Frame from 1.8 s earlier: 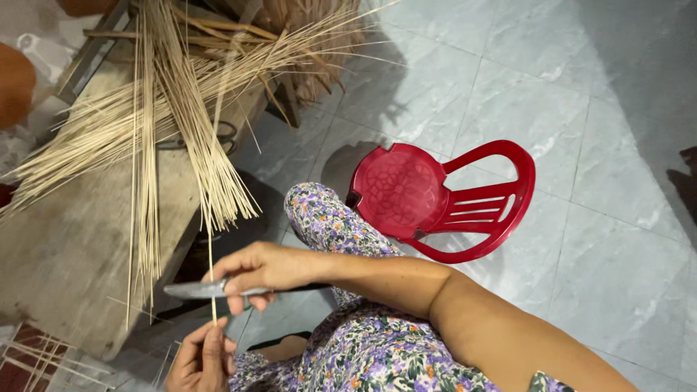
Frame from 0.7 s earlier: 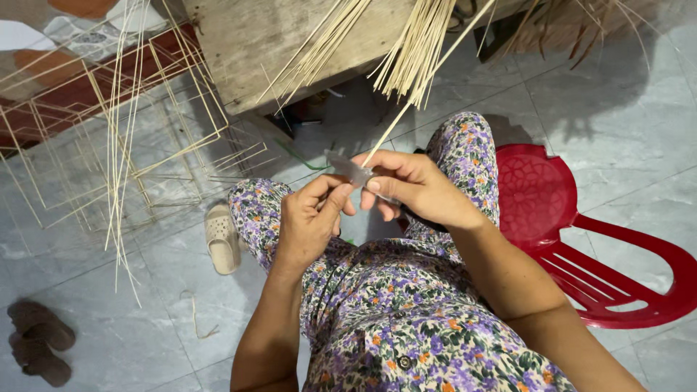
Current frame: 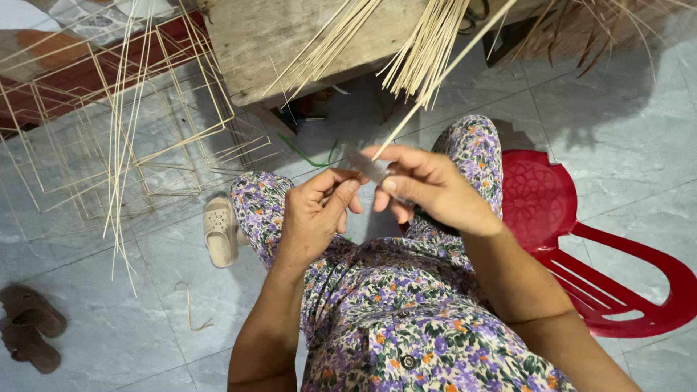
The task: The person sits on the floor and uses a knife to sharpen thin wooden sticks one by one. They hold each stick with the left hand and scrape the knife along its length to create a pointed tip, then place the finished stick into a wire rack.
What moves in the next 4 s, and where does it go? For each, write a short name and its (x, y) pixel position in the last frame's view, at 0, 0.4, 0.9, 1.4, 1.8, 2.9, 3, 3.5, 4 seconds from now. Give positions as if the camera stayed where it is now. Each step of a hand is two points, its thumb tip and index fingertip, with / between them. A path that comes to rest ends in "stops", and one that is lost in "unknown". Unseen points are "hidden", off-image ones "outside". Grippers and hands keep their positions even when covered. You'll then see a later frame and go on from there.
black-handled knife: (392, 186) (418, 164) (406, 176) (416, 169) (433, 152) (406, 172) (391, 184) (401, 174) (381, 190)
left hand: (356, 183)/(366, 179) (357, 189)/(367, 187) (358, 188)/(368, 187) (352, 188)/(362, 184) (344, 190)/(353, 185) (351, 185)/(359, 178) (353, 183)/(362, 180) (353, 184)/(361, 172) (346, 182)/(348, 176)
right hand: (389, 182)/(367, 155) (411, 150)/(395, 130) (397, 167)/(377, 149) (409, 160)/(392, 126) (423, 138)/(408, 112) (397, 161)/(381, 138) (383, 179)/(364, 157) (392, 165)/(373, 141) (373, 185)/(351, 166)

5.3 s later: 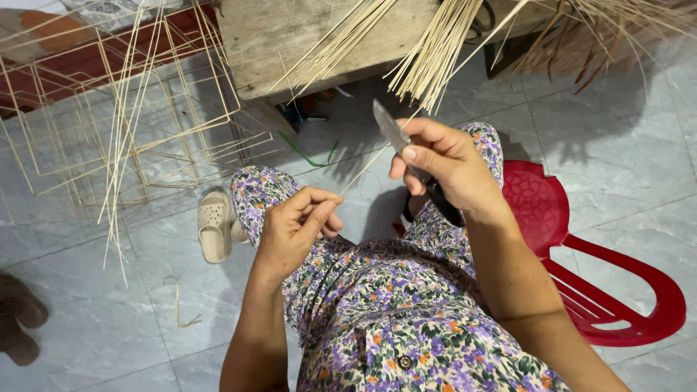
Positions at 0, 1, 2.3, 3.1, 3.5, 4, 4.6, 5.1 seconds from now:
black-handled knife: (417, 162) (424, 155) (409, 166) (413, 160) (413, 162) (415, 159) (450, 140) (494, 126)
thin bamboo stick: (430, 100) (423, 107) (412, 107) (413, 108) (421, 100) (420, 103) (418, 121) (381, 107)
left hand: (334, 202)/(340, 197) (319, 205)/(326, 201) (341, 191)/(346, 175) (333, 192)/(341, 183) (346, 181)/(356, 176) (336, 182)/(344, 170) (326, 197)/(334, 187) (298, 198)/(306, 189)
right hand: (408, 148)/(392, 128) (415, 138)/(402, 113) (398, 153)/(383, 132) (404, 146)/(389, 124) (404, 147)/(389, 126) (405, 144)/(391, 121) (446, 119)/(437, 97) (500, 93)/(509, 51)

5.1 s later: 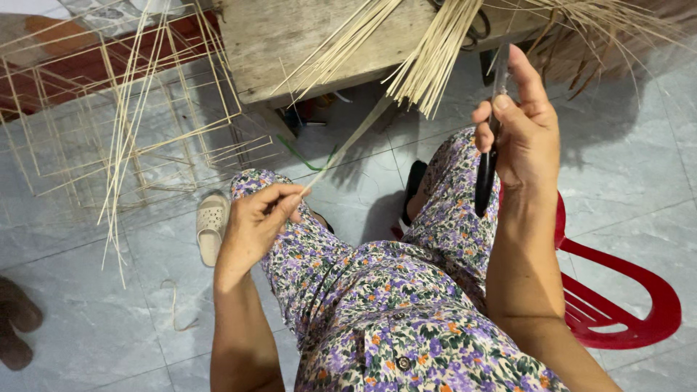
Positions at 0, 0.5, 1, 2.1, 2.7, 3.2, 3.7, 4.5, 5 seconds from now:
black-handled knife: (492, 128) (407, 167) (429, 158) (423, 163) (428, 167) (417, 173) (430, 178) (451, 174) (433, 183)
thin bamboo stick: (381, 109) (403, 113) (190, 70) hidden hidden hidden hidden hidden hidden
thin bamboo stick: hidden hidden hidden outside outside (337, 76) (428, 131) (450, 131) (414, 155)
left hand: (297, 198)/(305, 190) (340, 181)/(347, 168) (169, 121)/(167, 116) (309, 58)/(306, 55) (285, 35)/(288, 24) (305, 134)/(315, 131) (309, 252)/(317, 244) (342, 209)/(348, 201) (377, 190)/(382, 178)
right hand: (499, 96)/(508, 54) (400, 151)/(386, 127) (422, 133)/(408, 116) (414, 139)/(400, 129) (420, 141)/(407, 134) (405, 148)/(392, 130) (424, 155)/(407, 140) (448, 149)/(436, 137) (425, 167)/(411, 148)

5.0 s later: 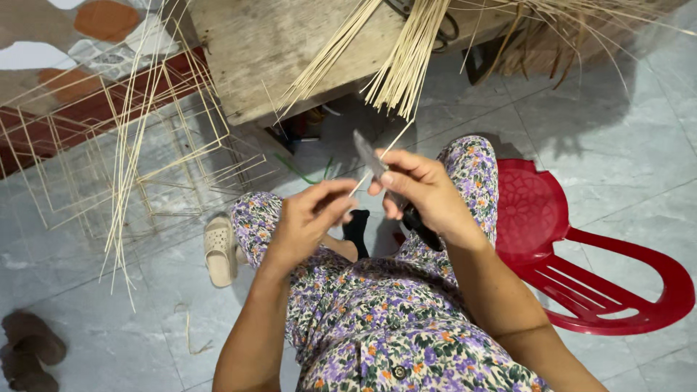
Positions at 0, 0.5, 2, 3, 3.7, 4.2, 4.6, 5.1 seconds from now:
black-handled knife: (396, 191) (393, 191) (405, 209) (404, 207) (460, 157) (415, 188) (391, 215) (418, 209)
thin bamboo stick: (376, 166) (371, 180) (371, 156) (371, 154) (410, 153) (391, 120) (348, 187) (356, 145)
left hand: (345, 203)/(350, 190) (372, 181)/(373, 175) (368, 181)/(370, 152) (368, 180)/(368, 154) (357, 201)/(360, 192) (348, 184)/(354, 180) (320, 155)/(317, 131) (363, 153)/(363, 129)
right hand: (386, 176)/(371, 159) (385, 181)/(371, 157) (413, 190)/(392, 149) (411, 189)/(391, 150) (473, 131)/(462, 97) (411, 164)/(394, 133) (369, 196)/(350, 175) (406, 192)/(389, 151)

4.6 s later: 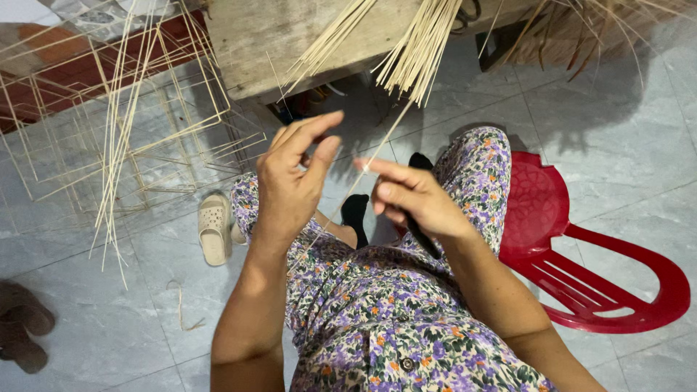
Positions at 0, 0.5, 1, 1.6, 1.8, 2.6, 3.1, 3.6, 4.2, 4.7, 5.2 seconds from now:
black-handled knife: (401, 209) (432, 206) (428, 208) (423, 210) (423, 210) (419, 208) (418, 211) (419, 205) (373, 231) (402, 203) (381, 221)
thin bamboo stick: (359, 177) (378, 135) (394, 155) (394, 156) (394, 155) (404, 139) (408, 146) (399, 143) (336, 172) (340, 176) (345, 150)
left hand: (337, 143)/(335, 116) (384, 144)/(387, 118) (399, 164)/(399, 138) (398, 159)/(397, 137) (397, 159)/(397, 136) (391, 157)/(403, 135) (402, 149)/(399, 138) (391, 147)/(389, 128) (417, 15)/(391, 28) (387, 115)/(382, 112) (385, 19)/(351, 21)
right hand: (381, 188)/(362, 165) (423, 187)/(407, 143) (441, 183)/(421, 135) (434, 189)/(418, 143) (433, 189)/(418, 142) (430, 183)/(417, 142) (433, 177)/(415, 136) (422, 167)/(405, 132) (357, 189)/(339, 174) (390, 157)/(374, 143) (358, 177)/(343, 166)

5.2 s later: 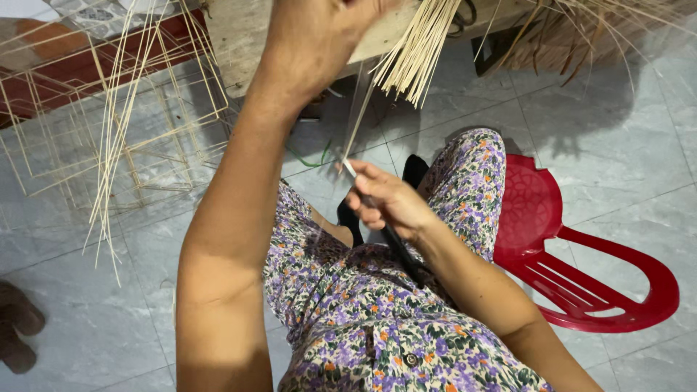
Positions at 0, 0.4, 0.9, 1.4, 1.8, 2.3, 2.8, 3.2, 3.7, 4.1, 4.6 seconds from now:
black-handled knife: (381, 222) (404, 200) (373, 225) (409, 189) (397, 170) (381, 177) (406, 174) (414, 182) (393, 191) (428, 179) (390, 200)
thin bamboo stick: (347, 150) (353, 163) (361, 109) (325, 112) (340, 126) (347, 152) (381, 127) (384, 146) (359, 154) (409, 127) (412, 95)
thin split bamboo strip: hidden hidden hidden hidden hidden hidden (123, 144) (137, 113) hidden hidden hidden
left hand: (392, 22)/(358, 22) (386, 120)/(386, 117) outside/(368, 4) (331, 74)/(333, 51) (339, 139)/(338, 117) (341, 158)/(344, 155) (216, 120)/(213, 122) (136, 128)/(127, 128) (339, 172)/(346, 156) (301, 222)/(309, 212) (345, 188)/(353, 176)
right hand: (360, 177)/(344, 167) (390, 150)/(375, 140) (350, 191)/(340, 187) (398, 149)/(383, 144) (385, 141)/(373, 113) (372, 146)/(353, 120) (404, 141)/(383, 117) (414, 145)/(394, 124) (389, 160)/(369, 134) (420, 153)/(404, 123) (377, 191)/(366, 158)

